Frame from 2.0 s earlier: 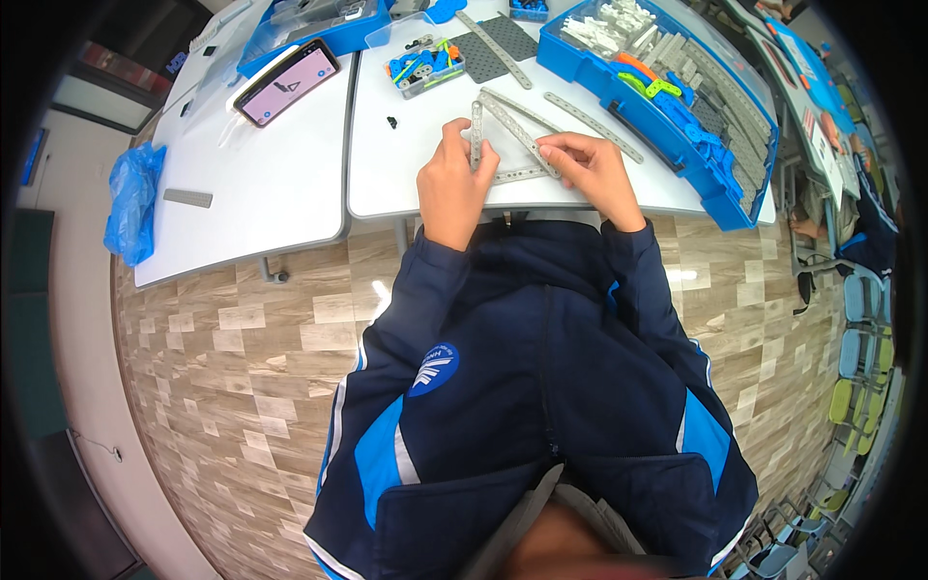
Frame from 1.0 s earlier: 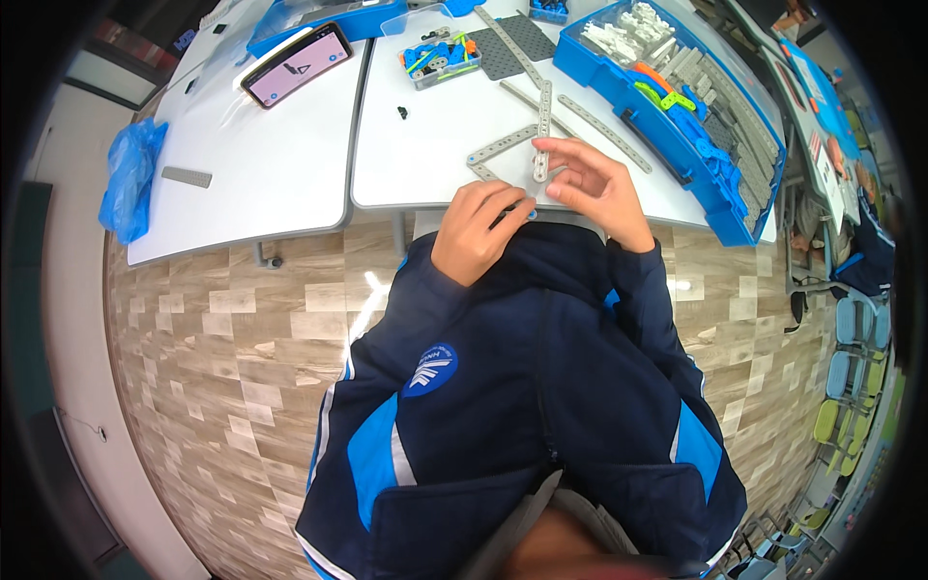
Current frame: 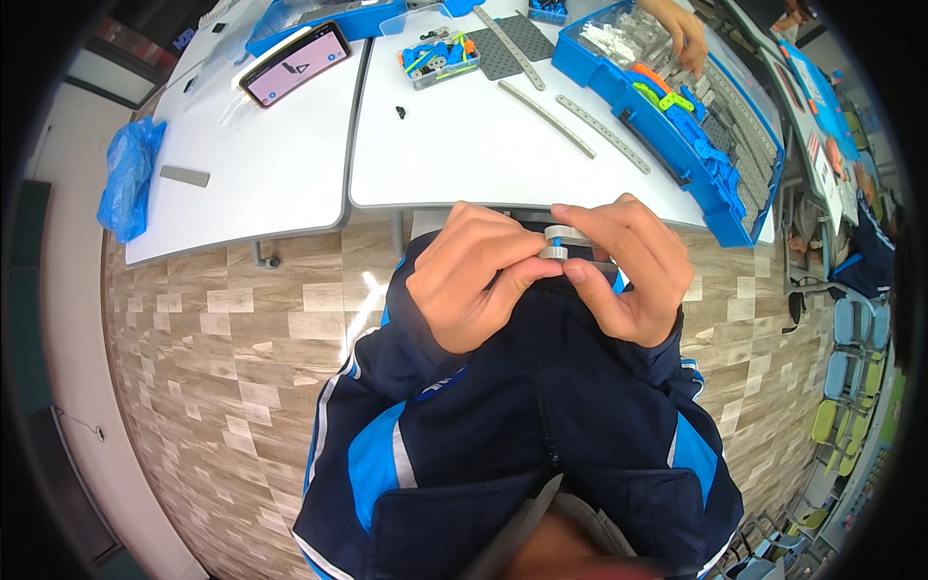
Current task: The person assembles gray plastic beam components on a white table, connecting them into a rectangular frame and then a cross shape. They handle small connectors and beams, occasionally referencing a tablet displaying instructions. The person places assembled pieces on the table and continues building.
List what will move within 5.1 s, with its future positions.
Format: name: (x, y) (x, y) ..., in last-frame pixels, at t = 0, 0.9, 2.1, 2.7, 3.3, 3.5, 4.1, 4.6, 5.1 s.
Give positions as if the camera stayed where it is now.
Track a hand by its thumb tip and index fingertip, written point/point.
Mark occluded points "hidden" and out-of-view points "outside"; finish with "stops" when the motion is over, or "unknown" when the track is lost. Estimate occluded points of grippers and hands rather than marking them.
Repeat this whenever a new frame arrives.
gray linked beam frame: (554, 252) (566, 264) (624, 211) (547, 250) (516, 222) (509, 215) (464, 222) hidden hidden
narrow gray perforated beam: (566, 233) (574, 258) hidden hidden hidden hidden hidden hidden hidden
left hand: (551, 265)/(540, 245) (552, 270)/(547, 245) (495, 320)/(530, 251) (523, 219)/(516, 203) (452, 170)/(487, 162) (441, 170)/(478, 160) (402, 187)/(436, 175) unknown
right hand: (557, 266)/(566, 213) (561, 274)/(580, 233) (650, 212)/(669, 189) (573, 285)/(571, 261) (554, 45)/(529, 21) outside outside outside outside

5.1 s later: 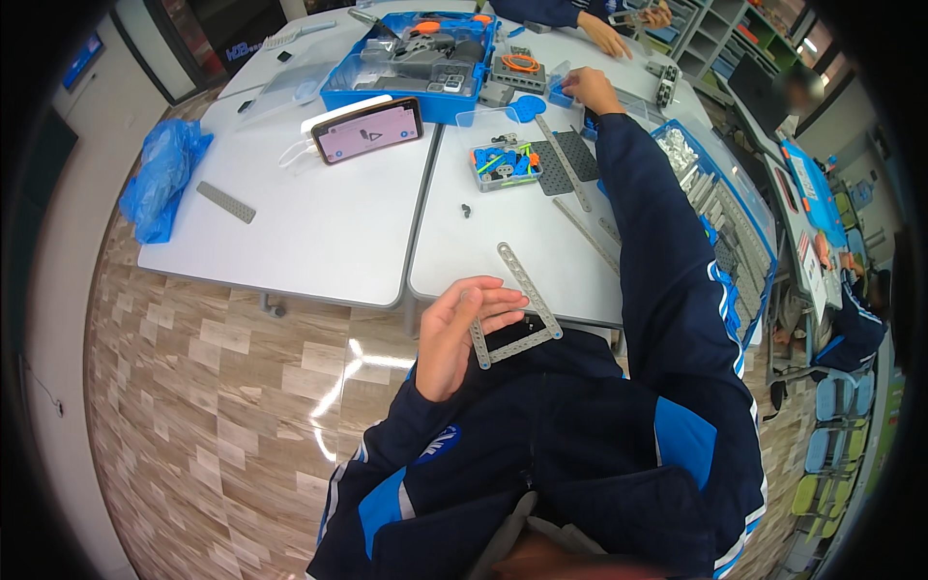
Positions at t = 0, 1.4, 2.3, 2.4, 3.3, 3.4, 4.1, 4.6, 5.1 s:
gray linked beam frame: hidden (513, 321) (560, 340) (571, 347) (593, 336) (594, 337) (604, 354) (605, 367) (608, 371)
small blue connector pin: hidden hidden hidden hidden (622, 323) (621, 325) (629, 328) (621, 335) (622, 343)
right hand: (564, 91)/(563, 87) (560, 89)/(561, 87) (588, 282)/(587, 276) (596, 308)/(593, 301) (626, 322)/(628, 314) (626, 325)/(630, 315) (625, 336)/(636, 324) (615, 336)/(632, 335) (613, 342)/(631, 342)

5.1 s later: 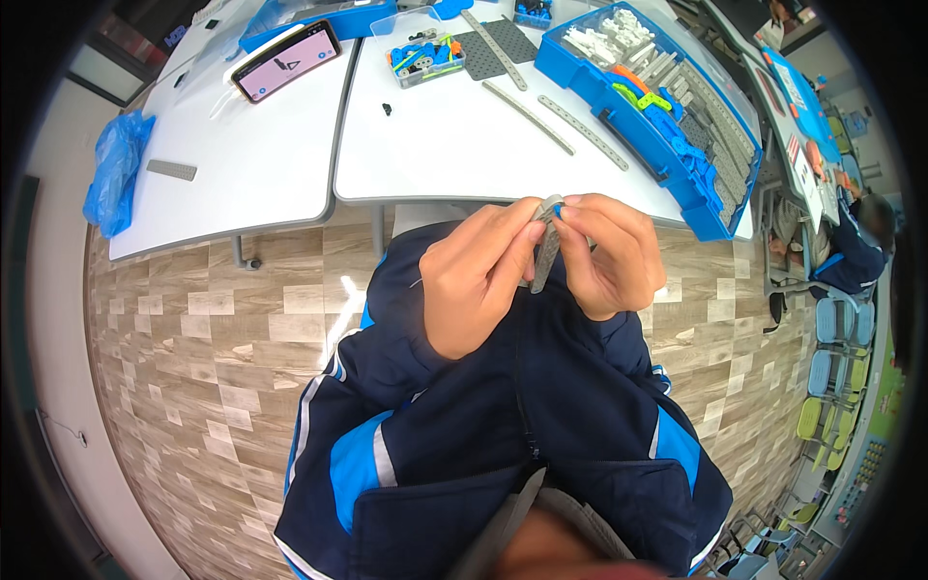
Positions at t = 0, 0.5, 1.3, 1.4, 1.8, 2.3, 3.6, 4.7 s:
gray linked beam frame: (545, 246) (543, 251) (527, 253) (524, 261) (528, 246) (531, 233) (490, 124) outside
small blue connector pin: (557, 210) (558, 216) (521, 183) (517, 177) (527, 187) (540, 198) hidden hidden
left hand: (531, 229)/(538, 201) (532, 232)/(535, 203) (511, 212)/(516, 181) (509, 206)/(514, 169) (523, 222)/(536, 184) (526, 219)/(531, 186) (448, 83)/(465, 71) outside
right hand: (550, 212)/(565, 206) (550, 217)/(567, 212) (534, 241)/(546, 219) (540, 236)/(550, 217) (542, 226)/(549, 211) (539, 225)/(548, 204) (536, 141)/(521, 128) (547, 135)/(528, 130)

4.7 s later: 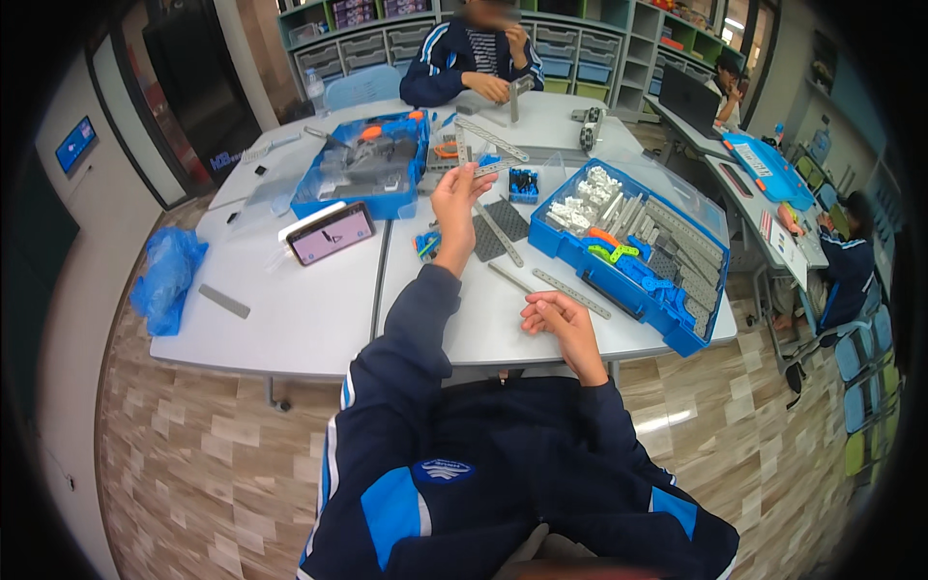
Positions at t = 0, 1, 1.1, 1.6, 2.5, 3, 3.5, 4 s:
gray linked beam frame: (484, 149) (455, 184) (465, 186) (478, 179) (476, 170) stops
left hand: (470, 159)/(477, 160) (487, 182)/(472, 155) (490, 183)/(485, 155) (491, 182)/(492, 176) (490, 183)/(492, 196) (490, 183)/(490, 199) unknown
right hand: (541, 303)/(527, 300) (491, 195)/(499, 160) (498, 197)/(504, 164) (499, 197)/(500, 171) (498, 199)/(501, 192) stops

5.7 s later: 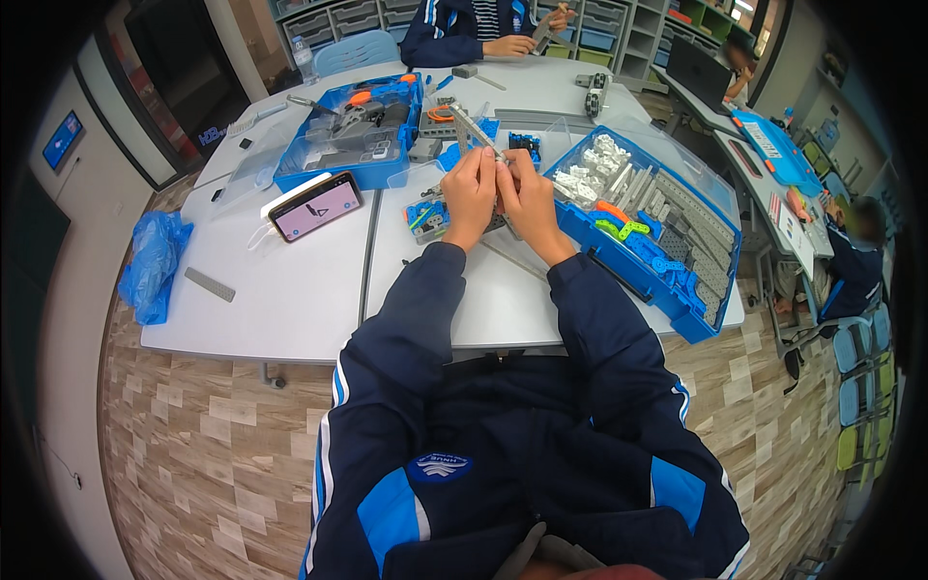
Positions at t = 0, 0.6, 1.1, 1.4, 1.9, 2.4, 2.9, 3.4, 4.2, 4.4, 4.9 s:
gray linked beam frame: (473, 132) (474, 135) (474, 135) (475, 136) (475, 134) (473, 134) (476, 131) (475, 133) (470, 136) (468, 133) (482, 255)
left hand: (488, 150)/(488, 168) (488, 152)/(489, 167) (488, 150)/(490, 167) (488, 153)/(490, 169) (490, 150)/(491, 168) (488, 153)/(490, 167) (485, 153)/(487, 168) (485, 152)/(486, 169) (478, 156)/(484, 162) (490, 157)/(487, 169) (496, 287)/(491, 275)
right hand: (497, 167)/(500, 161) (500, 168)/(500, 161) (498, 169)/(502, 161) (499, 170)/(501, 161) (500, 170)/(501, 162) (499, 169)/(500, 161) (498, 168)/(496, 167) (499, 168)/(497, 169) (493, 172)/(497, 170) (495, 182)/(499, 168) (626, 304)/(622, 292)

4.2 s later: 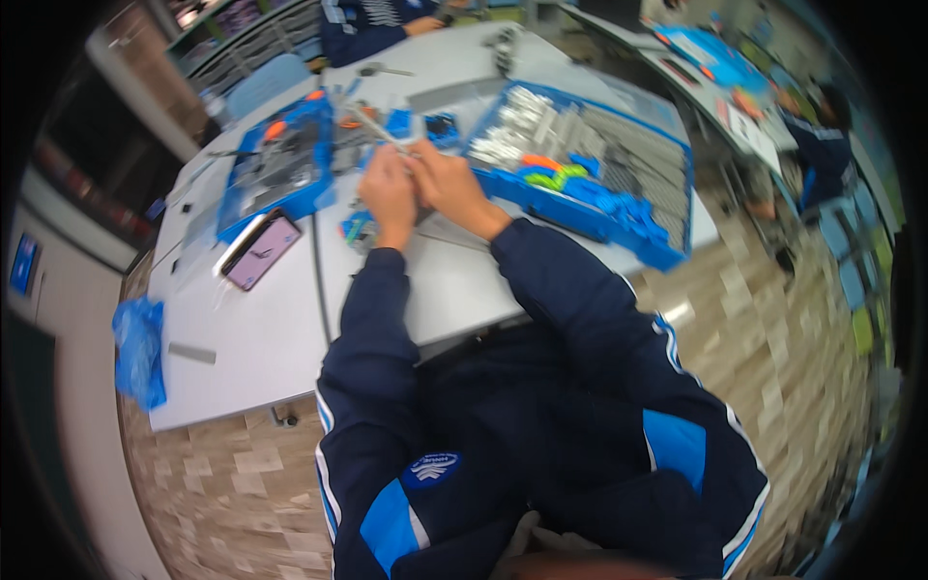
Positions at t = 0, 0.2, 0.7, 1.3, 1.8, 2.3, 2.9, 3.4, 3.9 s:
gray linked beam frame: (381, 133) (376, 132) (427, 246) stops
wide gray perforated beam: hidden hidden hidden (659, 168) (654, 182) (461, 248) (468, 238) (462, 239) (460, 243)
left hand: (391, 152)/(400, 155) (400, 149)/(403, 161) (448, 272)/(438, 262) (441, 272)/(431, 258) (455, 264)/(446, 246) (452, 237)/(478, 229) (463, 243)/(487, 235) (478, 259)/(486, 245) (477, 262)/(484, 249)
right hand: (409, 163)/(412, 159) (412, 172)/(413, 157) (575, 255)/(567, 243) (668, 174)/(673, 164) (654, 184)/(655, 161) (500, 266)/(473, 274) (491, 274)/(475, 279) (486, 280)/(472, 280) (503, 240)/(509, 266)

